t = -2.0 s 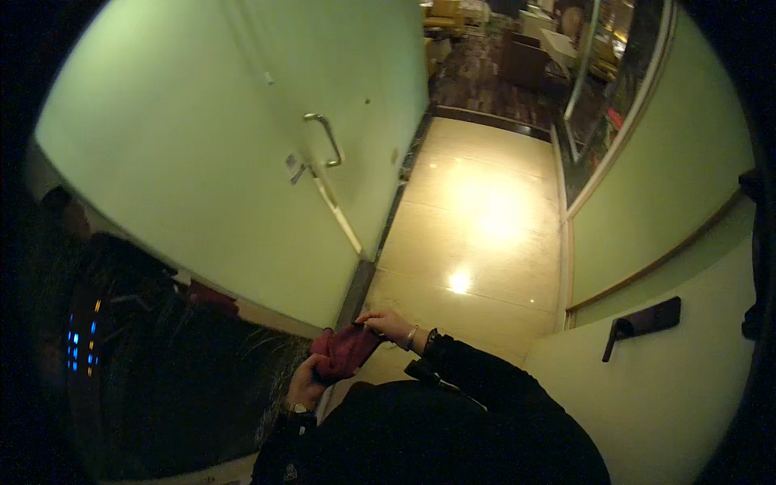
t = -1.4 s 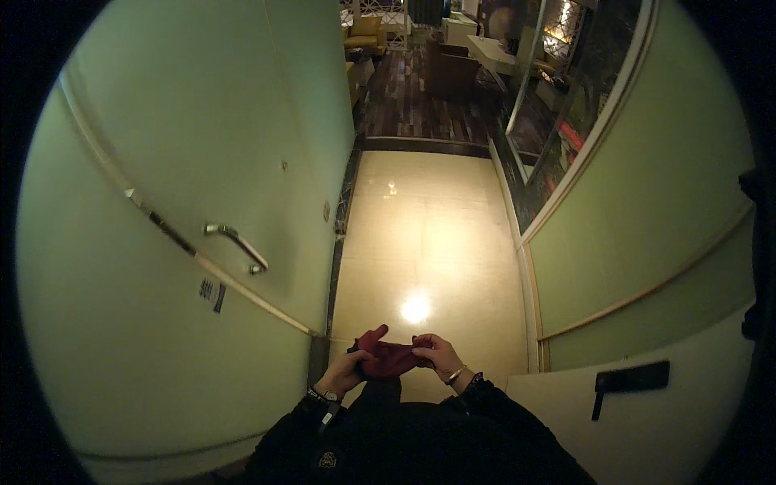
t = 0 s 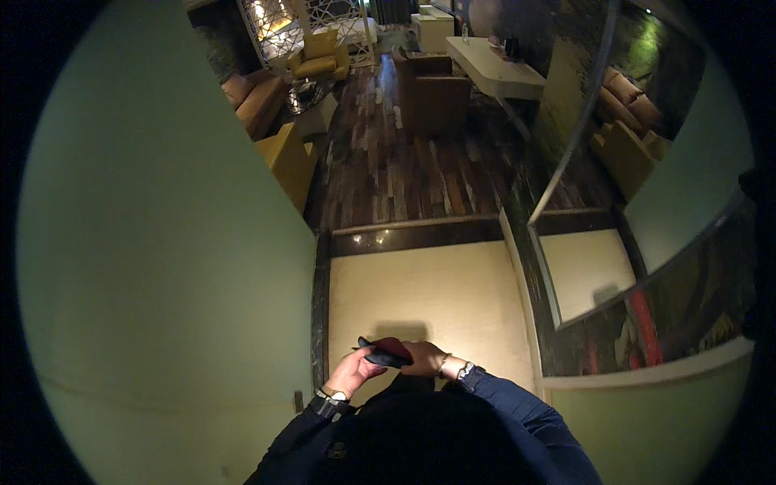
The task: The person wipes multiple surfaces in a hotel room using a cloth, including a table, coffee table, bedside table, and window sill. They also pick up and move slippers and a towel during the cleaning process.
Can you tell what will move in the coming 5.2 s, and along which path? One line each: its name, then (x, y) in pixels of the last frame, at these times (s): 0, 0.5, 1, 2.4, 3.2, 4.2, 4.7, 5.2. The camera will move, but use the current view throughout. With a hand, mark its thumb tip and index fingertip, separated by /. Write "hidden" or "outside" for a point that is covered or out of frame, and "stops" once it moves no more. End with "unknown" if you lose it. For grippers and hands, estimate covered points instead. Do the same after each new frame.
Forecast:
red and black cleaning cloth: (387, 352) (441, 237) (384, 151) (469, 96) (509, 87) (538, 94) (467, 68) (494, 92)
small bottle cap: hidden hidden hidden (491, 73) hidden (466, 68) (457, 71) (447, 70)
left hand: (369, 346)/(380, 344) (416, 220)/(423, 226) (368, 144)/(391, 152) (450, 84)/(450, 85) (475, 91)/(481, 92) (465, 80)/(465, 78) (456, 82)/(454, 80) (447, 79)/(445, 79)
right hand: (402, 371)/(398, 349) (451, 248)/(451, 232) (395, 157)/(391, 144) (470, 96)/(470, 97) (502, 90)/(505, 85) (535, 92)/(546, 89) (457, 68)/(461, 62) (494, 96)/(487, 91)

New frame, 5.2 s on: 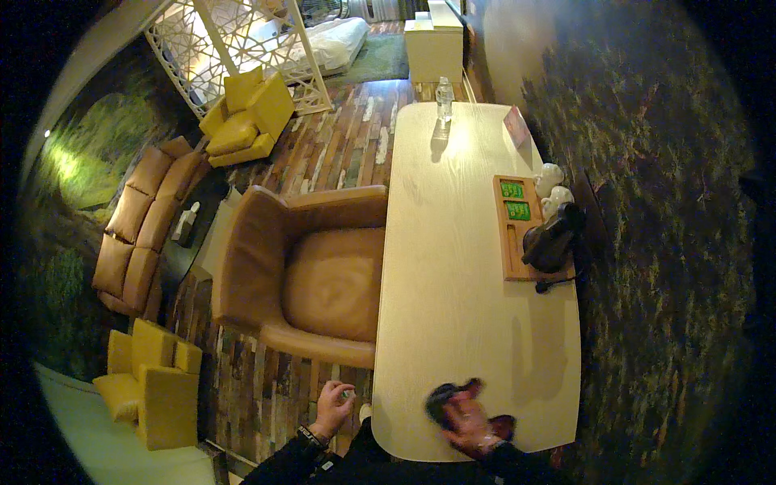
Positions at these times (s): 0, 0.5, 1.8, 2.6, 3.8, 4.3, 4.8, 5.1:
red and black cleaning cloth: (464, 410) (525, 339) (430, 380) (427, 354) (219, 221) (228, 185) (188, 211) (174, 257)
grey and white tissue box: (186, 226) (186, 226) (186, 226) (186, 226) (186, 226) (183, 227) (177, 235) (166, 264)
small bottle cap: (349, 394) (342, 399) (221, 437) (170, 359) hidden hidden hidden hidden
left hand: (353, 394)/(351, 388) (350, 400)/(348, 392) (232, 435)/(230, 430) (180, 360)/(179, 357) (165, 261)/(167, 261) (183, 244)/(183, 259) (182, 253)/(181, 259) (168, 285)/(168, 292)
right hand: (449, 434)/(448, 407) (512, 327)/(540, 319) (411, 382)/(436, 371) (412, 340)/(431, 345) (219, 213)/(225, 215) (225, 191)/(224, 183) (187, 219)/(183, 215) (173, 265)/(168, 263)

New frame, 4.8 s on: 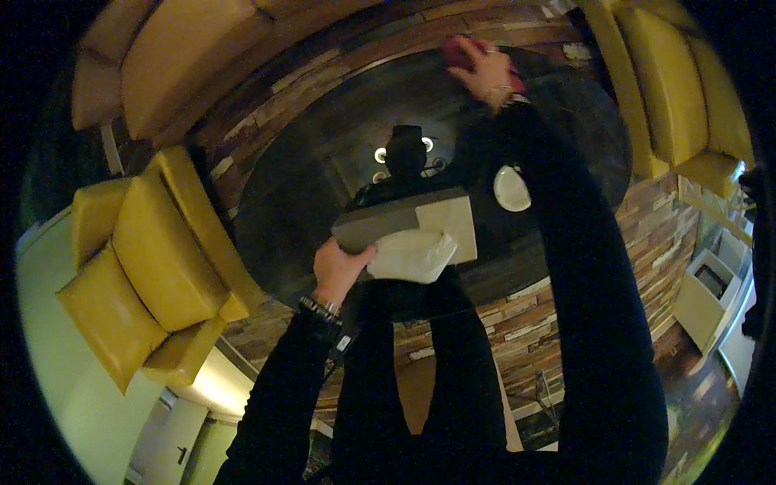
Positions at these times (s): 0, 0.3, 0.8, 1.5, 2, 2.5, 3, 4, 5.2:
red and black cleaning cloth: (478, 62) (325, 175) (402, 86) (441, 94) (458, 254) (574, 96) (616, 113) (606, 151) (542, 115)
grey and white tissue box: (406, 234) (322, 312) (279, 336) (272, 318) (310, 227) (306, 231) (341, 228) stops
round white ashtray: (512, 188) (512, 188) (512, 188) (512, 188) (512, 188) (512, 188) (481, 182) (422, 155) (473, 188)
left hand: (372, 248)/(351, 237) (294, 330)/(283, 325) (265, 363)/(262, 360) (257, 349)/(253, 347) (278, 260)/(269, 258) (264, 265)/(244, 259) (454, 190)/(439, 160) (381, 164)/(367, 142) (456, 202)/(431, 181)
right hand: (453, 70)/(456, 42) (310, 196)/(293, 175) (375, 89)/(380, 64) (417, 102)/(424, 79) (442, 286)/(430, 265) (545, 93)/(555, 74) (595, 99)/(608, 90) (580, 146)/(591, 134) (520, 148)/(520, 120)

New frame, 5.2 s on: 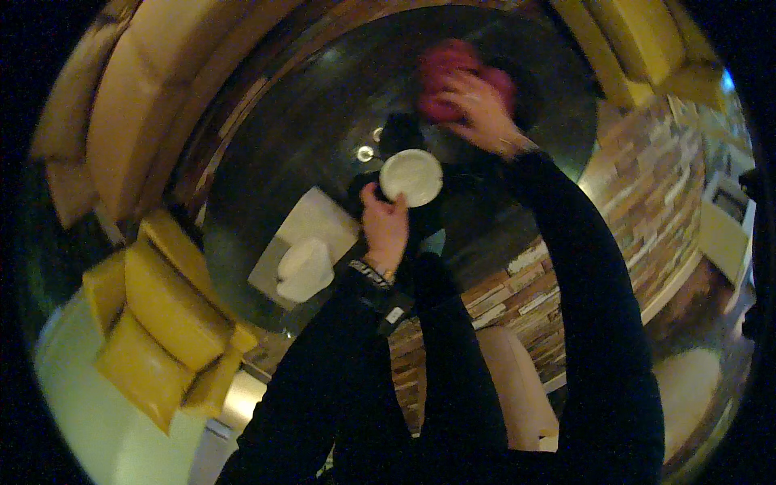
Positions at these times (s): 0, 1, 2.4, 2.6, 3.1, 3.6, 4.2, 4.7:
red and black cleaning cloth: (462, 84) (252, 279) (432, 251) stops
left hand: (401, 195)/(374, 183) (255, 347)/(246, 337) (316, 301)/(305, 289) (313, 298)/(307, 290) (319, 281)/(300, 269) (317, 266)/(300, 257) (326, 264)/(313, 252) (325, 260)/(319, 252)
right hand: (452, 124)/(441, 97) (263, 300)/(254, 294) (370, 278)/(354, 262) (331, 272)/(313, 269) (318, 273)/(304, 255) (310, 259)/(300, 246) (315, 273)/(296, 258) (335, 257)/(319, 240)

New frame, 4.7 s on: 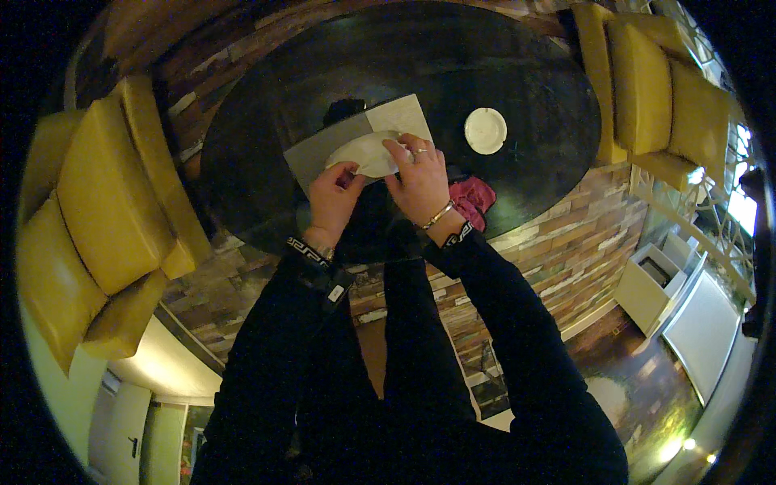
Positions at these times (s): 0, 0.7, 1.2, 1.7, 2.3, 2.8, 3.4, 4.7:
red and black cleaning cloth: (472, 200) (490, 172) (485, 152) (492, 143) (545, 123) (522, 158) (482, 227) (551, 391)
round white ashtray: (485, 131) (485, 131) (467, 127) (462, 134) (466, 107) (449, 101) (443, 93) hidden
left hand: (363, 175)/(355, 166) (451, 182)/(446, 164) (450, 122)/(444, 116) (450, 129)/(446, 123) (445, 97)/(441, 88) (427, 102)/(417, 92) (434, 100)/(406, 84) (584, 314)/(583, 311)
right hand: (387, 173)/(385, 147) (491, 149)/(512, 143) (469, 167)/(466, 142) (473, 168)/(470, 150) (524, 104)/(538, 96) (490, 157)/(495, 141) (448, 226)/(480, 226) (550, 378)/(550, 372)

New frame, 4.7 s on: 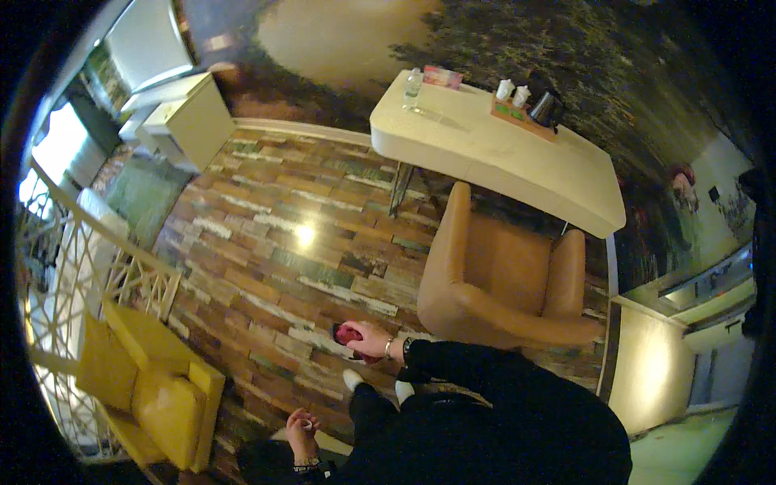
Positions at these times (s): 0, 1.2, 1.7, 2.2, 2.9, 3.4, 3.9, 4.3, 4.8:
red and black cleaning cloth: (352, 337) (488, 167) (459, 146) (480, 111) (524, 153) (510, 160) (514, 164) (492, 141) (440, 130)
clear plastic water bottle: (412, 87) (412, 87) (412, 87) (416, 90) (426, 90) (447, 91) (439, 80) (412, 102) (395, 124)
left hand: (303, 420)/(299, 410) (337, 138)/(334, 136) (410, 100)/(406, 86) (414, 101)/(411, 91) (421, 96)/(422, 89) (441, 94)/(442, 88) (434, 86)/(433, 80) (409, 107)/(404, 101) (393, 129)/(386, 123)
right hand: (347, 346)/(344, 325) (475, 157)/(488, 155) (446, 144)/(452, 136) (470, 108)/(477, 103) (514, 150)/(521, 146) (497, 158)/(503, 152) (501, 162)/(512, 157) (484, 135)/(492, 135) (430, 128)/(434, 122)

